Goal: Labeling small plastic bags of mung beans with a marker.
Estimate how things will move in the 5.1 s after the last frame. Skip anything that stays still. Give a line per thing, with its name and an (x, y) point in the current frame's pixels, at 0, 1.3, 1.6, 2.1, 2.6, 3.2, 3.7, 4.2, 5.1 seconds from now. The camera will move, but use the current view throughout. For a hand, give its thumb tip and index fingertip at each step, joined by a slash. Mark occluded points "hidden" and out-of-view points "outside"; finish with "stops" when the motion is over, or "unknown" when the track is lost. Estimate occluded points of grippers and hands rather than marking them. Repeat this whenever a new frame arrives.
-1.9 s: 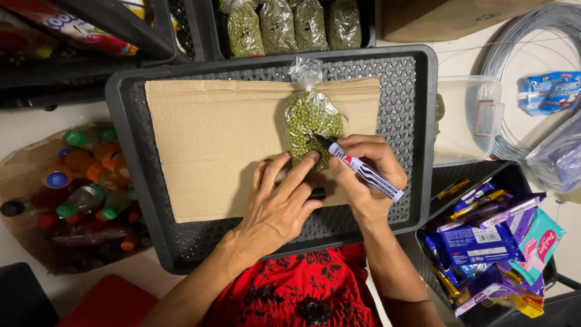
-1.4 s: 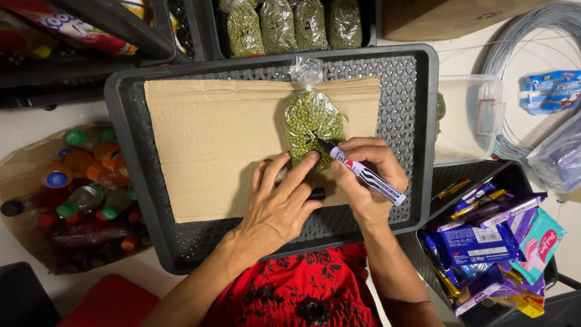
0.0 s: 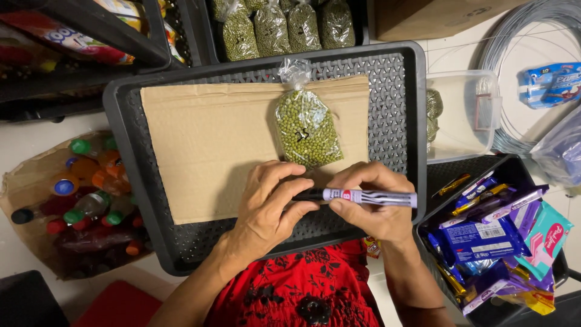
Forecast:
plastic bag of mung beans: (307, 127) (314, 139) (313, 139) (316, 137) (331, 112) outside outside outside (276, 25)
lavender permanent marker: (365, 197) (392, 136) (366, 129) (365, 127) (374, 95) outside outside outside (299, 10)
black marker cap: (309, 195) (373, 174) hidden hidden hidden hidden outside (333, 11) hidden
left hand: (315, 206)/(308, 182) (302, 107)/(291, 104) (308, 112)/(301, 117) (293, 107)/(292, 107) (309, 80)/(323, 83) outside outside outside outside/(267, 4)
right hand: (334, 201)/(346, 190) (366, 135)/(358, 133) (337, 148)/(341, 122) (333, 162)/(329, 138) (350, 140)/(341, 104) outside outside outside (291, 30)/(297, 25)

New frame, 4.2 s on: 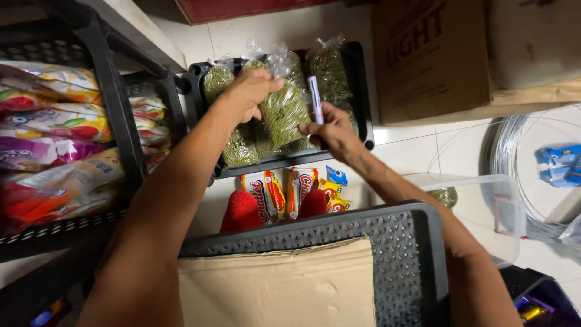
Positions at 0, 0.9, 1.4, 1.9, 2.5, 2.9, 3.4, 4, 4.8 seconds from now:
plastic bag of mung beans: (284, 112) (266, 125) (260, 118) (263, 119) (266, 122) (269, 124) (288, 113) stops
lavender permanent marker: (316, 102) (289, 116) (274, 106) (272, 104) (269, 109) (278, 108) (343, 117) (493, 191) (444, 194)
left hand: (282, 80)/(278, 82) (264, 102)/(257, 104) (254, 104)/(249, 104) (256, 125)/(251, 118) (262, 124)/(248, 109) (259, 127)/(244, 104) (319, 139)/(306, 142) (399, 232)/(394, 228) (534, 246)/(543, 229)
right hand: (304, 127)/(307, 114) (282, 137)/(288, 130) (279, 122)/(279, 114) (274, 120)/(272, 99) (276, 123)/(269, 102) (277, 131)/(276, 99) (332, 129)/(335, 135) (474, 186)/(465, 199) (438, 211)/(450, 202)

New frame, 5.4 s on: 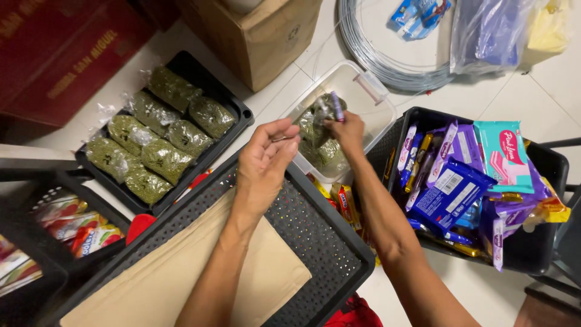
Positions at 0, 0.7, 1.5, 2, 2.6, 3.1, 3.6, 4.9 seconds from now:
plastic bag of mung beans: (321, 118) (196, 221) (105, 299) outside outside outside outside outside
lavender permanent marker: (338, 107) (280, 145) (155, 183) (113, 206) (107, 237) (133, 243) (146, 251) (116, 248)
left hand: (294, 145)/(289, 122) (264, 204)/(232, 162) (174, 255)/(165, 224) (102, 266)/(128, 238) (91, 274)/(105, 245) (63, 289)/(98, 256) (92, 278)/(98, 254) (118, 270)/(114, 254)
right hand: (326, 121)/(332, 122) (247, 180)/(258, 161) (143, 234)/(147, 202) (104, 247)/(117, 223) (108, 269)/(116, 256) (125, 286)/(149, 257) (134, 305)/(134, 256) (122, 288)/(127, 253)

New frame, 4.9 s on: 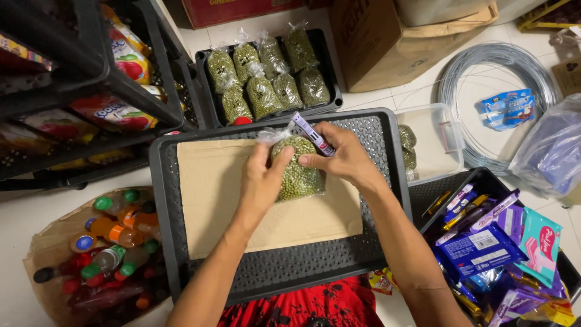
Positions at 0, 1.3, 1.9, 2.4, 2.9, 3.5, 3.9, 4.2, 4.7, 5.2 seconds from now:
lavender permanent marker: (311, 134) (350, 154) (346, 159) (366, 151) (347, 165) (345, 181) (339, 184) (335, 185) (336, 186) (340, 188)
black marker cap: hidden (310, 173) (300, 170) (295, 188) (291, 205) (301, 210) stops
left hand: (289, 152)/(284, 141) (319, 183)/(311, 158) (307, 182)/(306, 163) (293, 162)/(285, 148) (298, 215)/(291, 196) (305, 220)/(300, 202) stops
right hand: (299, 163)/(307, 145) (334, 167)/(332, 152) (322, 171)/(324, 155) (345, 158)/(347, 146) (331, 175)/(339, 158) (327, 179)/(339, 175) (319, 181)/(333, 179) (316, 183)/(329, 182) (316, 183)/(330, 182) (320, 183)/(336, 184)

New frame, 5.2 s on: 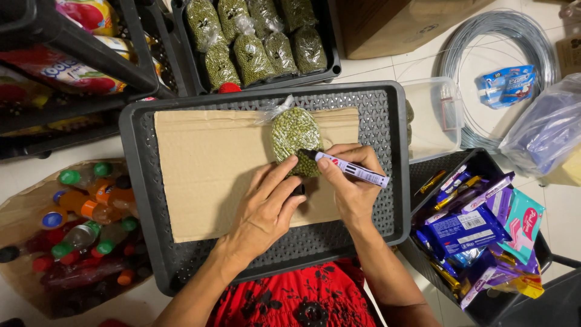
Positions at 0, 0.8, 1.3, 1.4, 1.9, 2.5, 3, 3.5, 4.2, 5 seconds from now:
lavender permanent marker: (346, 168) (338, 168) (340, 175) (340, 174) (347, 163) (347, 161) (346, 163) (350, 166) (369, 179) (350, 183)
black marker cap: (298, 190) (295, 193) (295, 194) (295, 193) (298, 191) (297, 192) (297, 192) (296, 191) (294, 174) (304, 182)
left hand: (301, 199)/(297, 182) (298, 202)/(296, 184) (296, 202)/(295, 185) (297, 203)/(295, 185) (301, 200)/(298, 182) (301, 202)/(297, 184) (301, 202)/(298, 184) (301, 201)/(297, 183) (300, 183)/(294, 161) (303, 188)/(307, 167)
right hand: (324, 161)/(341, 163) (315, 161)/(330, 161) (316, 168)/(330, 170) (316, 167)/(330, 169) (325, 156)/(340, 157) (325, 154)/(340, 155) (324, 156)/(340, 158) (328, 159)/(342, 159) (338, 173)/(357, 171) (319, 193)/(331, 178)

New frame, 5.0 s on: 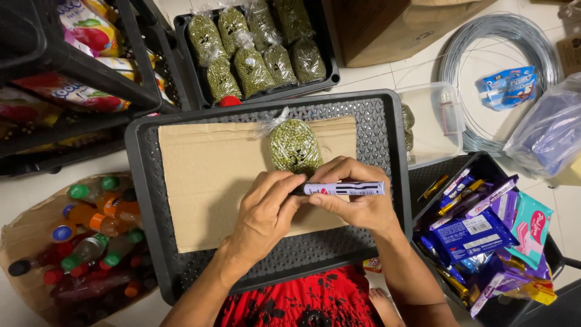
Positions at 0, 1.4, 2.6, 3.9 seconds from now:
plastic bag of mung beans: (295, 148) (296, 149) outside (284, 47)
lavender permanent marker: (342, 189) (324, 115) outside (309, 35)
black marker cap: (298, 190) (335, 153) hidden (315, 63)
left hand: (298, 195)/(300, 176) (286, 131)/(283, 127) outside (278, 31)/(275, 37)
right hand: (312, 201)/(324, 185) (305, 126)/(310, 127) (319, 20)/outside (299, 51)/(303, 42)

